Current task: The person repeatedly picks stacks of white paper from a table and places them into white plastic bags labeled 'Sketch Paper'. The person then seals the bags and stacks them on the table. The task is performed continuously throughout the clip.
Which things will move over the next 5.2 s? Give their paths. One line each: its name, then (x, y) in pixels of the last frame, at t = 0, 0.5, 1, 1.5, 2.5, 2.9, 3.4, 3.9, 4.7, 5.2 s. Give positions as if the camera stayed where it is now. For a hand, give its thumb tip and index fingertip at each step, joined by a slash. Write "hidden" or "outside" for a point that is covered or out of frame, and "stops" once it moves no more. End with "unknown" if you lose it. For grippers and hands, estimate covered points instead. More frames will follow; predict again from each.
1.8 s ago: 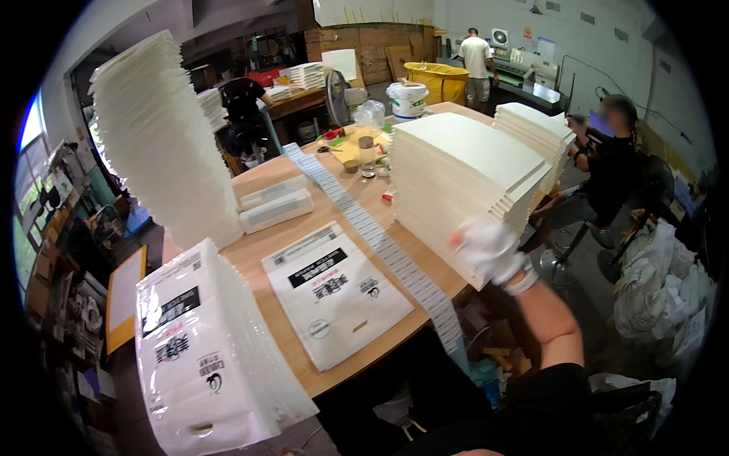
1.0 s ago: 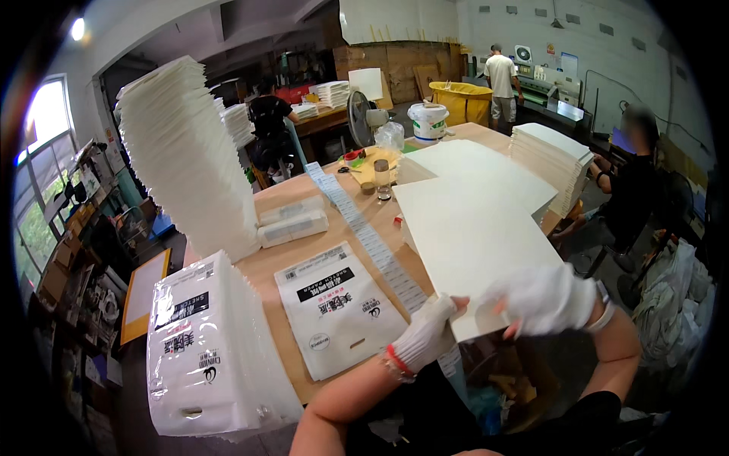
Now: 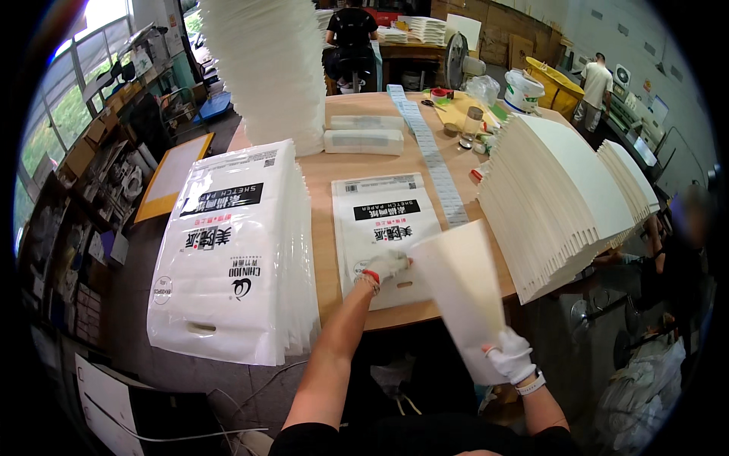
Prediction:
bundle of white paper sheets: (467, 296) (431, 289) hidden hidden hidden hidden hidden hidden hidden hidden
white Sketch Paper plastic bag: (387, 237) (386, 228) (403, 208) (450, 221) (408, 292) (409, 289) (406, 289) (405, 289) (406, 294) (403, 287)
long strip of barcode labels: (435, 165) (435, 165) (435, 165) (435, 165) (435, 165) (479, 219) (466, 211) (449, 186) stops
small barcode sticker: hidden hidden hidden hidden hidden hidden (507, 321) (366, 231) (363, 230) hidden
left hand: (408, 259)/(405, 264) (452, 241)/(449, 237) (464, 266)/(469, 254) (430, 319)/(426, 312) (372, 378)/(370, 373) (459, 341)/(454, 343) (483, 315)/(479, 324) (369, 361)/(363, 353) (372, 366)/(368, 364) (375, 332)/(379, 327)
right hand: (485, 347)/(492, 336) (421, 278)/(429, 269) (424, 248)/(429, 237) (468, 269)/(473, 256) (495, 336)/(496, 339) (499, 335)/(501, 318) (515, 324)/(515, 317) (380, 231)/(378, 234) (367, 235)/(371, 233) (444, 275)/(450, 267)

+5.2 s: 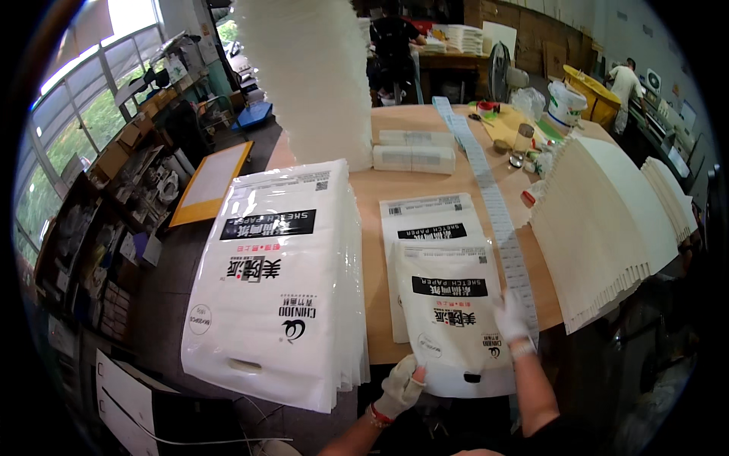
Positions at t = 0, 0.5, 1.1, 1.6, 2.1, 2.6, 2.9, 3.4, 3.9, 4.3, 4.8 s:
bundle of white paper sheets: hidden hidden (640, 197) (647, 201) (630, 314) (585, 301) (532, 325) (484, 323) (485, 269) hidden hidden
white Sketch Paper plastic bag: (452, 317) (276, 247) (267, 265) stops
white Sketch Paper plastic bag: (427, 223) (427, 223) (427, 223) (427, 223) (427, 223) (427, 223) (445, 263) (441, 256) (477, 227) (504, 254) (455, 298)
left hand: (424, 369)/(427, 362) (167, 347)/(175, 327) (284, 395)/(289, 396) (480, 367)/(478, 364) (585, 354)/(589, 318) (483, 336)/(477, 319) (464, 299)/(455, 298) (492, 254)/(491, 251) (447, 329)/(437, 308) (483, 355)/(480, 350) (450, 376)/(451, 377)
right hand: (493, 304)/(499, 295) (373, 283)/(360, 270) (569, 293)/(569, 288) (659, 257)/(658, 248) (654, 321)/(648, 319) (555, 355)/(563, 342) (534, 376)/(540, 365) (485, 330)/(495, 323) (491, 279)/(499, 269) (505, 296)/(510, 283) (469, 351)/(468, 346)

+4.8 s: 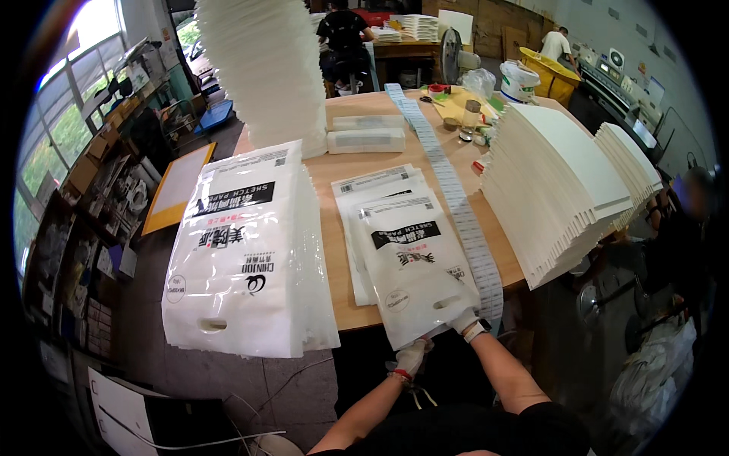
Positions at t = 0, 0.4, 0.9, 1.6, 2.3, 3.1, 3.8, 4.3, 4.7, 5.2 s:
bundle of white paper sheets: hidden hidden hidden hidden hidden hidden hidden hidden (580, 145) (594, 153)
white Sketch Paper plastic bag: (415, 264) (413, 276) (421, 285) (413, 286) (412, 286) (416, 287) (394, 266) (229, 240) stops
long strip of barcode labels: (453, 192) (453, 192) (467, 212) (466, 199) (451, 180) stops
small barcode sticker: hidden hidden hidden (513, 321) (367, 231) (366, 231) hidden hidden hidden hidden
left hand: (421, 340)/(423, 342) (385, 362)/(383, 356) (453, 349)/(451, 339) (500, 315)/(499, 318) (370, 371)/(362, 364) (393, 364)/(387, 367) (377, 350)/(375, 334) (162, 325)/(167, 314) (317, 378)/(306, 367) (517, 289)/(516, 289)
right hand: (436, 313)/(434, 310) (463, 341)/(471, 334) (505, 315)/(510, 296) (521, 323)/(522, 318) (374, 227)/(375, 229) (371, 232)/(374, 229) (439, 299)/(440, 286) (276, 258)/(267, 248) (567, 214)/(570, 197) (600, 200)/(604, 201)

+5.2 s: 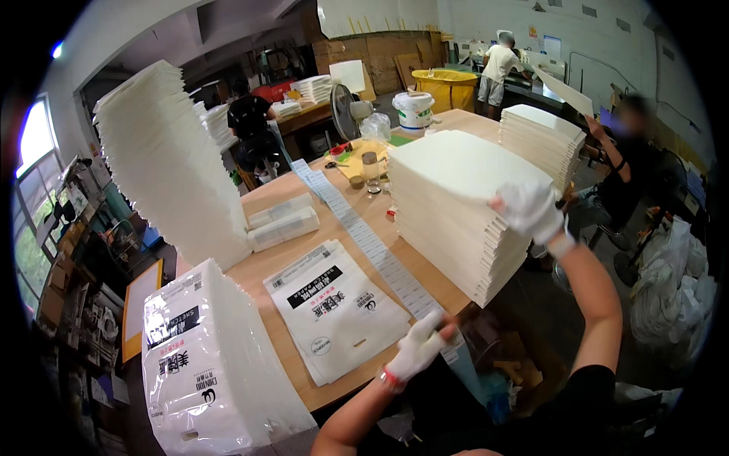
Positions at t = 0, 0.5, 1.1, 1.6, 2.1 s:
bundle of white paper sheets: (467, 165) (444, 275) (430, 296) (392, 342) (351, 302)
white Sketch Paper plastic bag: (334, 308) (334, 308) (333, 308) (325, 308) (327, 268)
left hand: (443, 329)/(446, 327) (435, 367)/(416, 325) (367, 332)/(362, 335) (347, 284)/(342, 283) (343, 344)/(321, 327)
right hand: (495, 206)/(501, 203) (493, 310)/(485, 307) (463, 344)/(466, 331) (411, 352)/(422, 346) (361, 295)/(363, 287)

